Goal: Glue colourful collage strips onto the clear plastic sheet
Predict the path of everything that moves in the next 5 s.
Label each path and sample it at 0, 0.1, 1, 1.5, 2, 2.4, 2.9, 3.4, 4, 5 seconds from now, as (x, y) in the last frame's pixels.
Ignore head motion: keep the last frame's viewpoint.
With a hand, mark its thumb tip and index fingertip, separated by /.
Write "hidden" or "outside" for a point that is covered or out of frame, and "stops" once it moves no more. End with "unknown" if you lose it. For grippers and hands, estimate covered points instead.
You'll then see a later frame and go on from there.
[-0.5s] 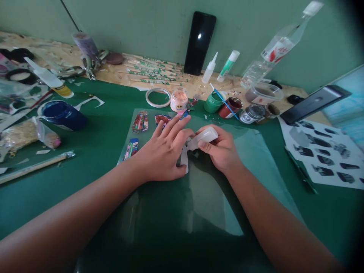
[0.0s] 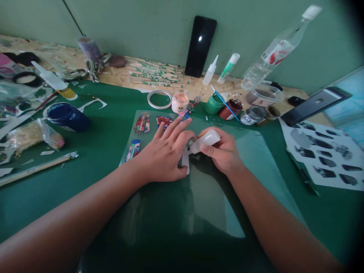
white glue bottle with yellow label: (207, 140) (207, 141) (214, 139) (202, 151) (221, 142) (239, 124) outside (298, 129) (285, 135) (285, 135)
left hand: (184, 164)/(193, 140) (184, 164)/(193, 140) (184, 164)/(196, 126) (185, 164)/(198, 125) (184, 165)/(198, 123) (184, 165)/(195, 123) (182, 163)/(193, 125) (183, 163)/(193, 125) (177, 135)/(180, 115) (173, 158)/(170, 157)
right hand: (198, 146)/(200, 140) (198, 147)/(199, 141) (205, 147)/(206, 136) (189, 160)/(191, 150) (209, 148)/(209, 137) (242, 119)/(245, 119) outside (276, 133)/(321, 126) (207, 139)/(203, 138) (192, 145)/(184, 148)

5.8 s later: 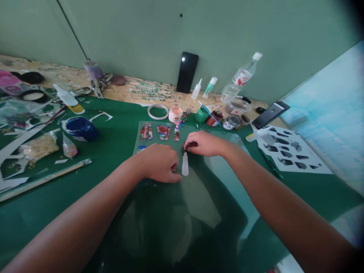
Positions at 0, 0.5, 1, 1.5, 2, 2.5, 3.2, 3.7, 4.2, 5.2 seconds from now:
colourful collage strip with pink tip and white back: (185, 164) (186, 163) (186, 163) (187, 164) (188, 164) (187, 163) (188, 162) (184, 155) (189, 140) (187, 143)
left hand: (177, 175)/(166, 173) (183, 174)/(172, 172) (182, 174)/(173, 172) (182, 173)/(173, 173) (182, 173)/(174, 174) (182, 174)/(175, 173) (181, 173)/(174, 173) (165, 133)/(153, 142) (161, 132)/(154, 142) (162, 135)/(154, 141)
right hand: (191, 149)/(185, 152) (191, 149)/(186, 152) (190, 150)/(186, 154) (191, 152)/(188, 155) (194, 152)/(188, 154) (193, 151)/(188, 152) (189, 152)/(189, 148) (189, 144)/(196, 137) (200, 131)/(208, 127) (201, 138)/(204, 144)

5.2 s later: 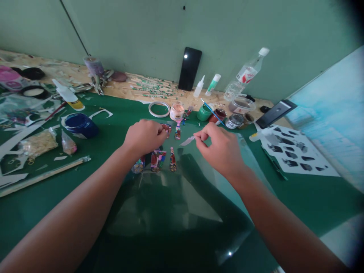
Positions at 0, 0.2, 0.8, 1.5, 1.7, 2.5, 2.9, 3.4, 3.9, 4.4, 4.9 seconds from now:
colourful collage strip with pink tip and white back: (188, 141) (188, 143) (189, 144) (188, 152) (187, 154) (189, 147) (186, 154) (184, 157) stops
left hand: (163, 133)/(155, 139) (162, 134)/(155, 139) (163, 134)/(156, 141) (162, 135)/(157, 142) (162, 135)/(157, 142) (163, 135)/(157, 142) (163, 135)/(157, 142) (163, 135)/(158, 143) (164, 135)/(157, 142) (168, 135)/(160, 141) (184, 148)/(185, 133)
right hand: (203, 136)/(206, 143) (203, 139)/(205, 147) (204, 141)/(209, 150) (200, 149)/(202, 161) (199, 151)/(202, 163) (201, 145)/(201, 156) (195, 159)/(196, 172) (191, 169)/(191, 179) (191, 171)/(189, 179) (195, 151)/(192, 152) (193, 149)/(185, 149)

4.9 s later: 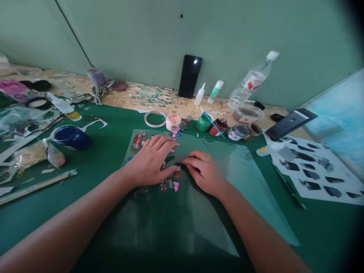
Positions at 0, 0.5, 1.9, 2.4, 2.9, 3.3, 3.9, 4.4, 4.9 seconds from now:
left hand: (176, 165)/(178, 147) (177, 176)/(180, 152) (178, 171)/(180, 154) (162, 146)/(168, 147) (160, 145)/(163, 144) (159, 146)/(163, 145) (158, 146)/(162, 146) (158, 146)/(162, 146) (158, 150)/(162, 150)
right hand: (187, 165)/(179, 164) (187, 167)/(176, 165) (186, 167)/(177, 162) (186, 167)/(181, 167) (188, 168)/(178, 167) (188, 168)/(178, 167) (187, 171)/(177, 171) (187, 174)/(177, 177) (187, 184)/(177, 189)

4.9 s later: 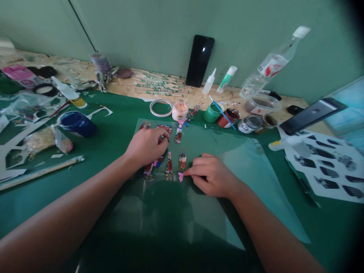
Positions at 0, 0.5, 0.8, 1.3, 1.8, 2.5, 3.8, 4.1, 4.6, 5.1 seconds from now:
left hand: (164, 139)/(168, 139) (165, 140)/(168, 140) (164, 140)/(168, 140) (164, 140)/(168, 140) (164, 140)/(168, 140) (165, 140)/(168, 140) (165, 141)/(169, 141) (166, 142)/(170, 142) (179, 151)/(175, 148) (179, 151)/(174, 150)
right hand: (193, 174)/(183, 179) (193, 177)/(182, 182) (192, 178)/(182, 184) (190, 178)/(180, 184) (191, 177)/(182, 181) (190, 176)/(180, 180) (188, 168)/(177, 166) (189, 164)/(180, 160) stops

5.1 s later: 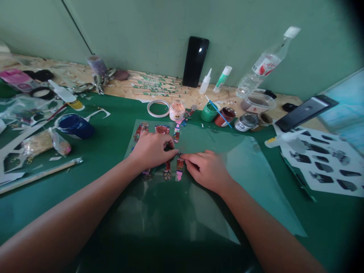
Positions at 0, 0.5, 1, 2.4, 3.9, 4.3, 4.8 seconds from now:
left hand: (177, 150)/(172, 150) (177, 150)/(171, 150) (176, 151)/(171, 150) (159, 139)/(168, 144) (159, 139)/(167, 143) (154, 133)/(162, 140) (166, 270)/(181, 244)
right hand: (187, 160)/(180, 159) (187, 160)/(180, 159) (187, 160)/(180, 159) (193, 159)/(183, 161) (217, 143)/(218, 136) (219, 146)/(220, 139) (215, 141)/(212, 136)

